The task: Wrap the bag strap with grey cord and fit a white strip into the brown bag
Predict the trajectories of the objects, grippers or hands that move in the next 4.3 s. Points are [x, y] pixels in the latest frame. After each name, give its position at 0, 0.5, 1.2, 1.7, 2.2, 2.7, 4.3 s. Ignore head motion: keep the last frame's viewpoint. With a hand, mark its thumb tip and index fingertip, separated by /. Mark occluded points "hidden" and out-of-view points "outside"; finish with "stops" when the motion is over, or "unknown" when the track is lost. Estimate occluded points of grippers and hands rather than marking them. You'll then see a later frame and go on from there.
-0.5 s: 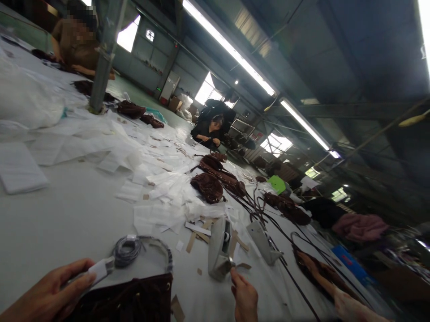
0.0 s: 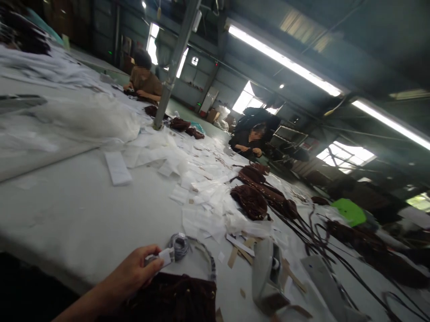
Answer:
brown suede bag: [178, 300] [170, 299] [180, 300] [178, 301] [176, 306] [168, 321] [177, 312]
small white paper wrap: [165, 258] [166, 260] [161, 268] [166, 266] [167, 260] [165, 265] [169, 234]
left hand: [164, 263]/[161, 259] [164, 262]/[165, 265] [162, 271]/[171, 269] [158, 276]/[166, 275] [162, 250]/[163, 269] [161, 257]/[158, 264] [175, 319]/[181, 310]

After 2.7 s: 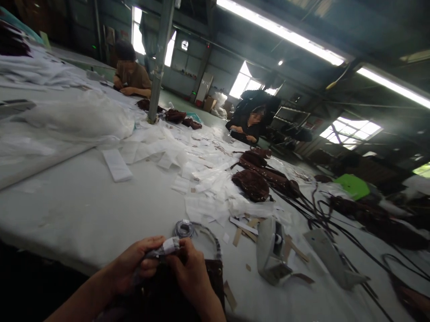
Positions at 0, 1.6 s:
brown suede bag: [178, 291] [188, 284]
small white paper wrap: [171, 245] [173, 219]
left hand: [166, 239]/[164, 245] [186, 290]/[191, 282]

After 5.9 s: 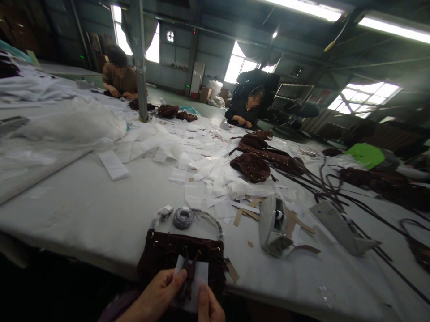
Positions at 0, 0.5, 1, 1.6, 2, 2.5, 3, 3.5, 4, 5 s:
brown suede bag: [183, 267] [184, 261] [181, 257] [178, 257] [177, 257] [173, 259] [169, 263] [169, 261] stops
white wrapping strip: [191, 283] [187, 272] [181, 277] [172, 267] [170, 266] [169, 267] [162, 275] [162, 278] [166, 277] [166, 277]
left hand: [187, 269]/[187, 289] [190, 271]/[184, 291] [183, 259]/[178, 281] [175, 262]/[180, 271] [170, 262]/[176, 258] [162, 290]/[173, 267] [151, 302]/[159, 264] [154, 279]/[164, 270] [170, 265]/[174, 286] [169, 261]/[174, 282]

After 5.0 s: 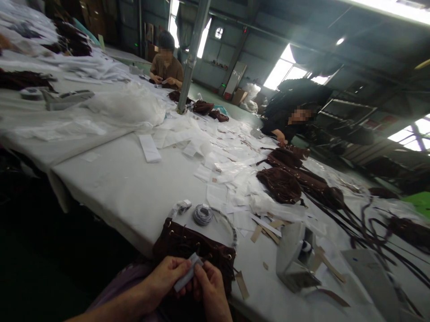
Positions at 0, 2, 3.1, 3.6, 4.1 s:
left hand: [194, 259]/[193, 279] [199, 270]/[191, 290] [192, 274]/[197, 278] [197, 260]/[192, 286] [195, 263]/[191, 286]
right hand: [196, 263]/[193, 274] [316, 289]/[312, 296] [192, 259]/[196, 284] unknown

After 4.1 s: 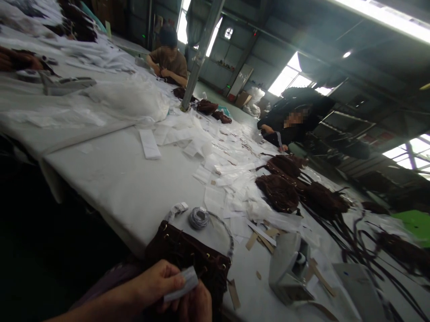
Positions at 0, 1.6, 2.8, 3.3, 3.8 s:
brown suede bag: [189, 261] [187, 262] hidden [185, 270] [187, 266]
left hand: [190, 273]/[183, 297] [176, 284]/[172, 293] unknown

